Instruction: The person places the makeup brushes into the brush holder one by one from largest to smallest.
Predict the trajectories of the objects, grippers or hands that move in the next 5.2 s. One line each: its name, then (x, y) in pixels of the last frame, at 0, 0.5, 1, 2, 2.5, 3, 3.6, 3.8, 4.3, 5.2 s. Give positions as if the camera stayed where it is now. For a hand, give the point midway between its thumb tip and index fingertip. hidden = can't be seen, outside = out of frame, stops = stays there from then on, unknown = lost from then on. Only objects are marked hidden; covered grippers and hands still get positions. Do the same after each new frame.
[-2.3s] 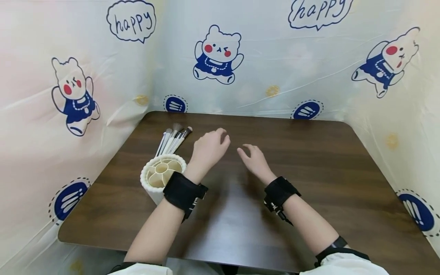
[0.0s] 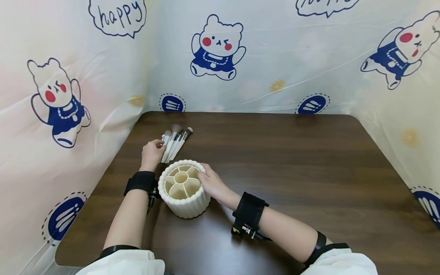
white ribbed brush holder: (184, 189) (206, 188) (232, 185) (258, 181) (258, 181) (260, 181) (270, 180) stops
large fluffy powder brush: (171, 141) (171, 141) (171, 141) (171, 141) (177, 139) (180, 129) (212, 113) (230, 113) (261, 127) (268, 152)
left hand: (158, 144) (165, 138) (166, 138) (170, 141) (169, 140) (174, 128) (209, 105) (226, 103) (257, 122) (266, 150)
right hand: (191, 168) (213, 168) (238, 166) (264, 164) (265, 164) (266, 164) (277, 163) (279, 162) stops

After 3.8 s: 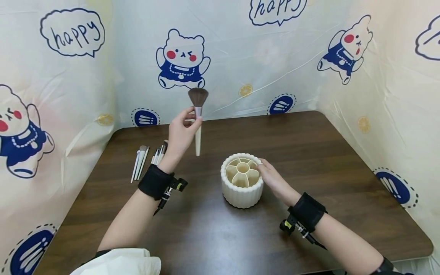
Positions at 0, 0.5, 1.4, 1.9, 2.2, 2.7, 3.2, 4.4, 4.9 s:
large fluffy powder brush: (198, 121) (227, 131) (238, 154) (240, 159) (242, 162) (242, 163) (243, 163) stops
left hand: (191, 112) (221, 127) (234, 153) (237, 161) (238, 164) (237, 166) (234, 169) (157, 124) (154, 141)

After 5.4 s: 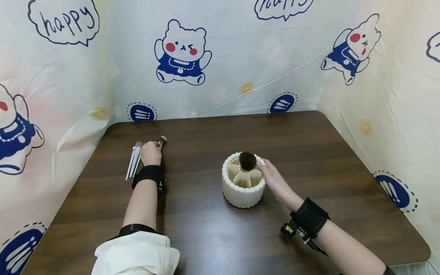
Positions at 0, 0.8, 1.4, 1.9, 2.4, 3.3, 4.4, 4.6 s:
tan-tipped brush with dark ferrule: (160, 150) (167, 151) (170, 146) (183, 125) (217, 119) (242, 151) (244, 156) (244, 156)
left hand: (153, 146) (160, 149) (163, 142) (177, 118) (208, 115) (235, 151) (235, 160) (236, 159)

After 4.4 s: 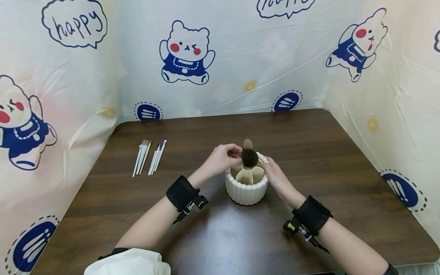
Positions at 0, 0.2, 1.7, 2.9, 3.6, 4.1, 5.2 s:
left hand: (238, 157) (238, 157) (237, 158) (154, 118) (131, 143) (134, 149) (137, 150)

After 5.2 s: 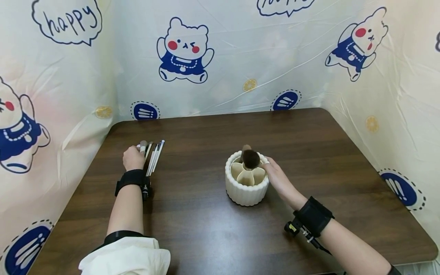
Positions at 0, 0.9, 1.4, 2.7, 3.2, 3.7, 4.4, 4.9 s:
gray-brown brush with silver ferrule: (142, 153) (156, 115) (204, 118) (241, 161) (242, 164) stops
left hand: (134, 151) (146, 104) (197, 110) (235, 161) (236, 166) (235, 168) (235, 168) (233, 165)

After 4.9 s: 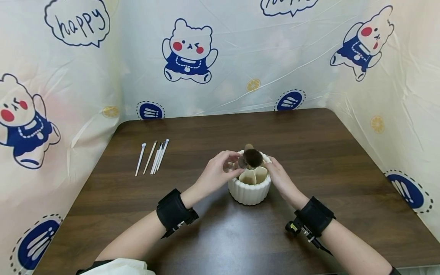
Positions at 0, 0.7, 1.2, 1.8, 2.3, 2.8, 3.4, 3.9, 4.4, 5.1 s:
left hand: (235, 164) (226, 176) (224, 169) (223, 172) (222, 165) (221, 168) (222, 163) (224, 171) (221, 164) (221, 167)

